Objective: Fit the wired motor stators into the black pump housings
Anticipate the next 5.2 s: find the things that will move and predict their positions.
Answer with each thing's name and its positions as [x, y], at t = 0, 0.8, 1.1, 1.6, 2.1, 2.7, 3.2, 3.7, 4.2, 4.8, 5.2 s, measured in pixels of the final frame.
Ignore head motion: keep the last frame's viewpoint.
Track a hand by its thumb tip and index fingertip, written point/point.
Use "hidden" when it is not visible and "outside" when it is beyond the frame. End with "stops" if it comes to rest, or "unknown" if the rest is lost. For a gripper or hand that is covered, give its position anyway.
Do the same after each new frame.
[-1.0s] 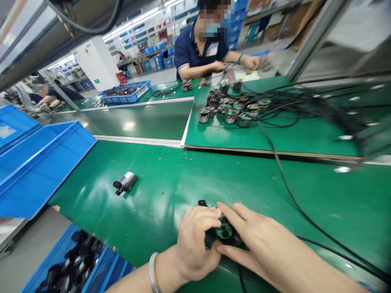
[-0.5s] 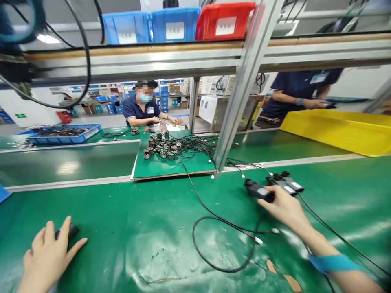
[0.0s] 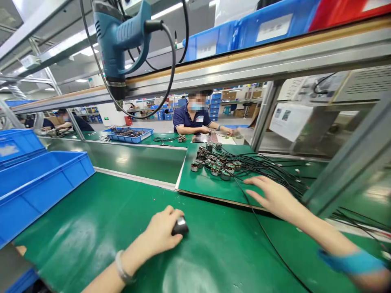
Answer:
black pump housing with white label: [180, 226] [184, 225] [192, 242] [200, 241] [207, 265] [200, 257] [202, 257] [200, 256] [204, 261] [207, 264] [206, 261]
wired motor stator with green circuit board: hidden hidden hidden [240, 286] [246, 256] [214, 257] [213, 255] [213, 259] [213, 266] [215, 267] [212, 264]
left hand: [175, 236]/[181, 218] [187, 237]/[183, 215] [186, 254]/[194, 237] [208, 257]/[202, 235] outside/[218, 259] [217, 288]/[215, 248] [219, 287]/[214, 248] [220, 287]/[207, 243] [222, 288]/[211, 262] [223, 287]/[217, 275] [221, 282]/[215, 271]

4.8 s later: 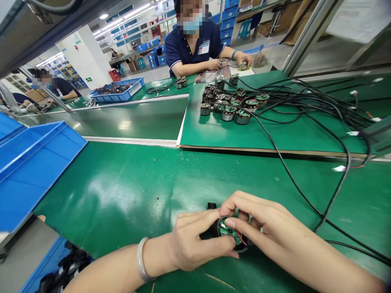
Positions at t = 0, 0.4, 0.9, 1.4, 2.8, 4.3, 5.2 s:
black pump housing with white label: [221, 232] [218, 226] [212, 227] [214, 230] [220, 222] hidden [218, 212]
wired motor stator with green circuit board: [232, 234] [226, 228] [222, 227] [223, 231] [225, 223] hidden [221, 214]
left hand: [245, 260]/[234, 243] [241, 250]/[231, 236] [236, 246]/[229, 235] [227, 237]/[229, 241] [234, 236]/[225, 230] unknown
right hand: [226, 214]/[226, 223] [220, 212]/[221, 219] [218, 215]/[224, 222] [219, 219]/[231, 230] [219, 209]/[218, 216] unknown

